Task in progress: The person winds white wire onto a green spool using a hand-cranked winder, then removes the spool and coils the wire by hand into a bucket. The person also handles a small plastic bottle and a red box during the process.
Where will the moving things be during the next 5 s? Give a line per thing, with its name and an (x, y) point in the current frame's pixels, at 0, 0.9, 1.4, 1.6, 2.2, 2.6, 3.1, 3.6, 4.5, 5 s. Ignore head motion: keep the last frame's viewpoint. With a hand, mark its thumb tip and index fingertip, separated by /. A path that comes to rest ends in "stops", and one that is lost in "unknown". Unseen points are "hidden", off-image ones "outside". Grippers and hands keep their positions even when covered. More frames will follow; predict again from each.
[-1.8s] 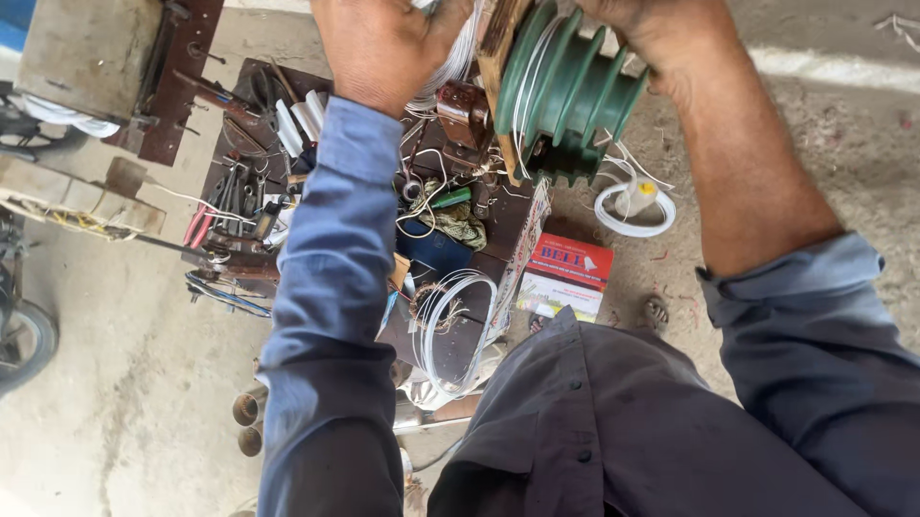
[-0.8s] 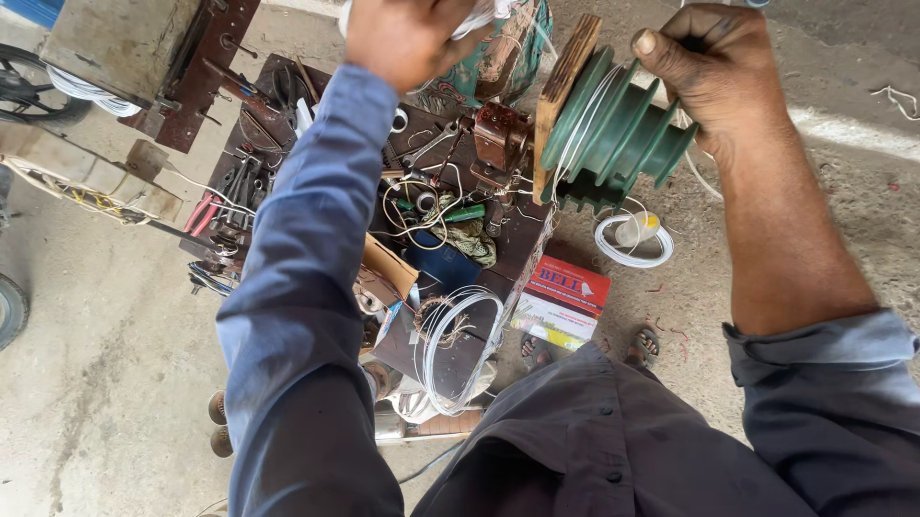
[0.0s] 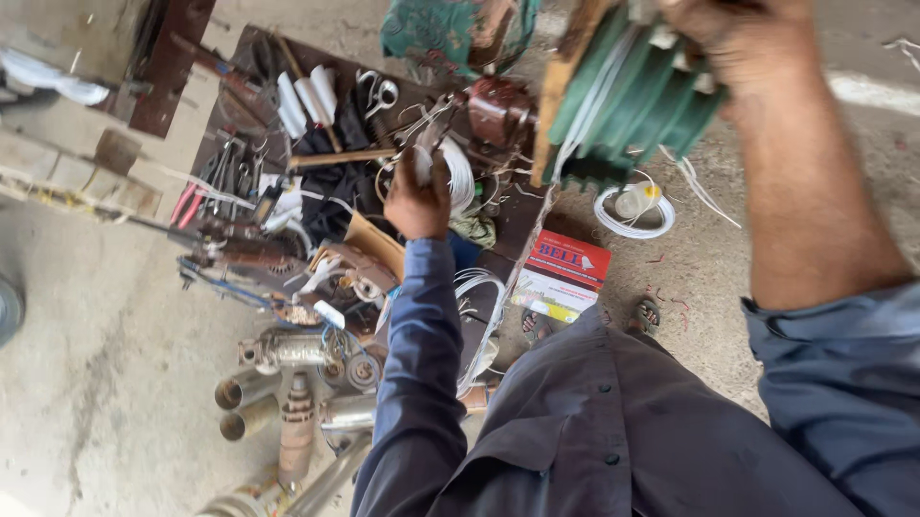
thick bundle of white wire loops: (444, 169) (446, 182) (474, 175) stops
loose strand of white wire: (697, 187) (704, 110) (712, 105) (724, 106) (652, 119) (669, 132) (784, 124) (781, 137) (794, 94) (731, 154)
left hand: (439, 155)/(410, 147) (432, 168)/(380, 154) (693, 156)/(667, 130) (707, 124)/(668, 112) (611, 94)/(622, 120) (613, 99)/(631, 107) (601, 103)/(616, 111) (608, 110)/(621, 116) (624, 102)/(637, 111) (623, 116)/(636, 129)
right hand: (671, 4)/outside (635, 4)/(627, 27) (615, 45)/(610, 54) (611, 52)/(612, 58) (649, 116)/(644, 116) (710, 125)/(696, 128) outside outside outside (874, 87)/(866, 108)

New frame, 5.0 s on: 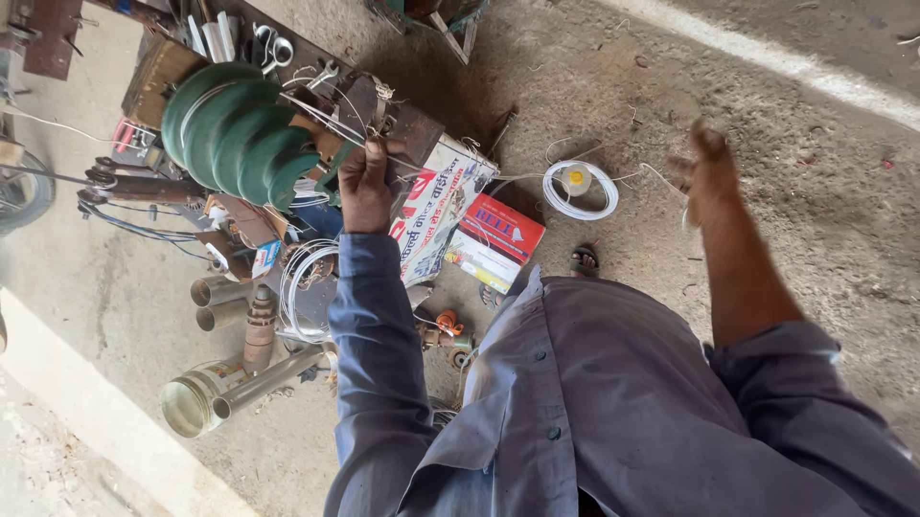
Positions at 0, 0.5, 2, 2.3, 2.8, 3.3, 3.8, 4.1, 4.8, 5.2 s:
loose strand of white wire: (525, 175) (475, 158) (508, 191) (546, 132) (501, 225) (381, 124) (417, 142) (436, 171) (375, 236) (374, 261)
left hand: (373, 139)/(399, 149) (367, 129)/(388, 134) (393, 124)/(412, 139) (402, 119)/(420, 134) (425, 126)/(438, 145) (424, 140)/(434, 146) (437, 176)/(425, 152) (458, 235)/(432, 191) (359, 260)/(367, 253) (447, 284)/(459, 273)
right hand: (701, 120)/(719, 135) (755, 243)/(804, 157) (617, 268)/(601, 232) (593, 150)/(608, 110) (510, 276)/(491, 236) (356, 128)/(347, 107) (370, 93)/(382, 100) (392, 111)/(391, 109) (291, 261)/(302, 262) (221, 177)/(209, 151)

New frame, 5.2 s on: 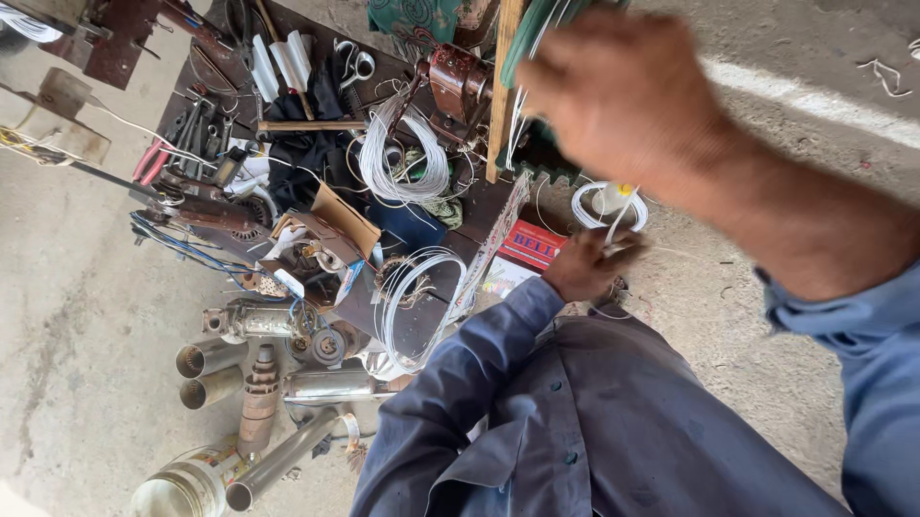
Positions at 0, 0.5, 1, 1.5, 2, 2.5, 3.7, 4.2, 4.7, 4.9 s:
loose strand of white wire: (620, 215) (657, 131) (613, 206) (602, 218) (593, 223) (556, 215) (589, 245) (510, 206) (703, 157) (630, 192)
left hand: (643, 256)/(649, 245) (672, 232)/(647, 179) (621, 218)/(592, 196) (527, 304)/(539, 306) (571, 309)/(537, 276) (512, 303)/(528, 291) (585, 308)/(584, 305) (536, 287)/(547, 276) (648, 285)/(651, 278) (627, 284)/(625, 280)
right hand: (522, 96)/(533, 54) outside (568, 83)/(576, 88) (573, 84)/(575, 106) (563, 107)/(562, 116) (566, 101)/(568, 114) (529, 150)/(527, 135) (471, 241)/(470, 237) (571, 51)/(566, 50) outside/(614, 14)

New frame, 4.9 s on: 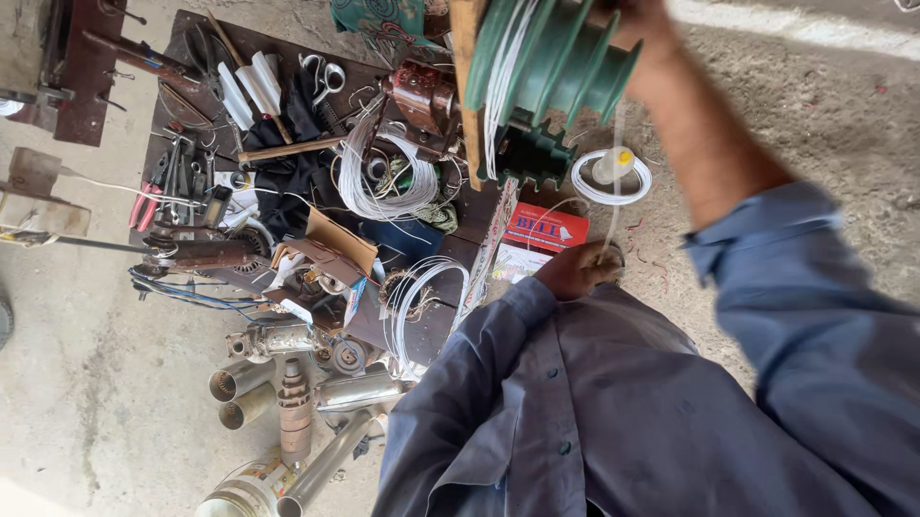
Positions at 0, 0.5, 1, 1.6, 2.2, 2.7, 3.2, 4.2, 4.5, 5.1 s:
loose strand of white wire: (618, 180) (570, 212) (527, 239) (543, 253) (653, 121) (601, 128) (560, 147) (549, 224) (491, 167) (533, 100)
left hand: (629, 270)/(627, 264) (564, 268)/(566, 258) (519, 280)/(514, 258) (537, 306)/(529, 297) (633, 238)/(637, 191) (578, 247)/(590, 217) (573, 229)/(594, 240) (570, 272)/(567, 265) (555, 281)/(556, 283) (597, 210)/(600, 192)
right hand: outside (479, 217)/(488, 221) (478, 202)/(474, 206) (483, 211)/(483, 215) (511, 38)/(519, 5) unknown

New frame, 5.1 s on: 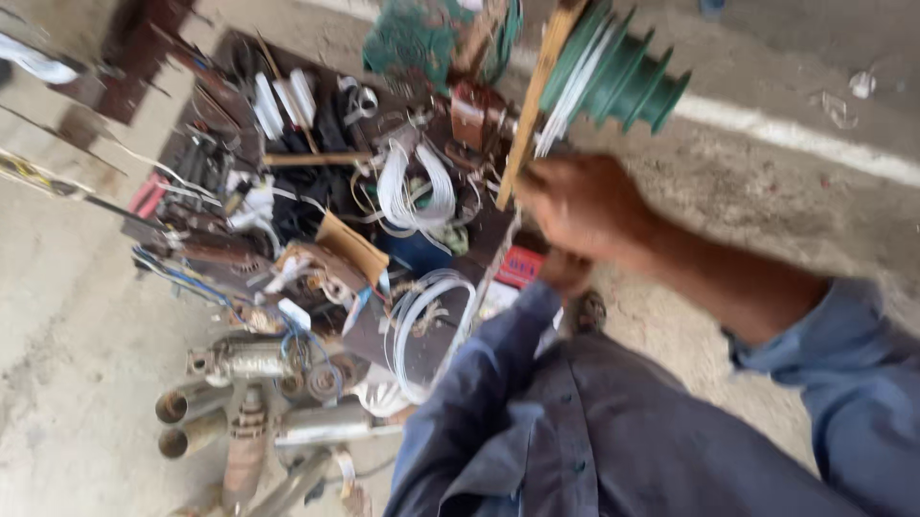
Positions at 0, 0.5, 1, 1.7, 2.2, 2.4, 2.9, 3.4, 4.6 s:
loose strand of white wire: (543, 151) (521, 203) (549, 219) (550, 233) (483, 217) (568, 218) (568, 218) (568, 218) (542, 213)
left hand: (601, 247)/(604, 231) (591, 232)/(589, 221) (539, 237)/(532, 242) (564, 239)/(562, 233) (540, 280)/(519, 264) (549, 294)/(524, 288) (630, 327)/(620, 331) (583, 267)/(584, 271) (573, 251)/(567, 256)
right hand: (533, 201)/(532, 188) (540, 180)/(546, 173) (604, 132)/(611, 142) (578, 185)/(574, 190) (555, 204)/(543, 206) (611, 225)/(596, 217) (756, 274)/(766, 277) (653, 242)/(655, 243) (608, 227)/(608, 226)

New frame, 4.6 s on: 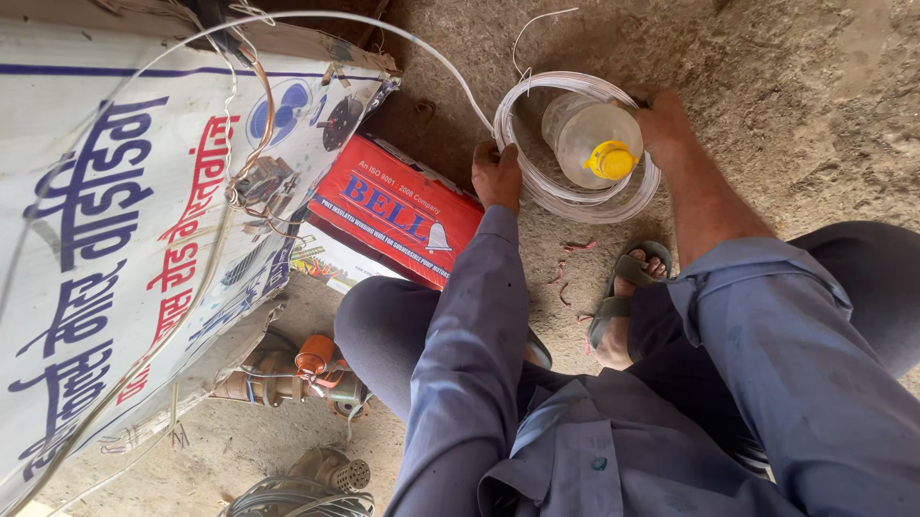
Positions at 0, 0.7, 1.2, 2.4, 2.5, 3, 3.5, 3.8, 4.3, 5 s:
loose strand of white wire: (417, 43) (439, 38) (475, 51) (547, 60) (513, 56) (434, 91) (444, 79) (434, 95) stops
left hand: (512, 141)/(501, 146) (516, 136)/(508, 127) (528, 116)/(519, 120) (521, 121)/(521, 102) (516, 117)/(527, 111) (520, 102)/(536, 104) (531, 91)/(545, 104) stops
right hand: (605, 104)/(610, 95) (586, 73)/(593, 64) (545, 75)/(544, 63) outside outside/(615, 11) (567, 34)/(572, 32) (559, 99)/(561, 71) (557, 90)/(547, 83) (564, 90)/(545, 81) (556, 76)/(564, 54)

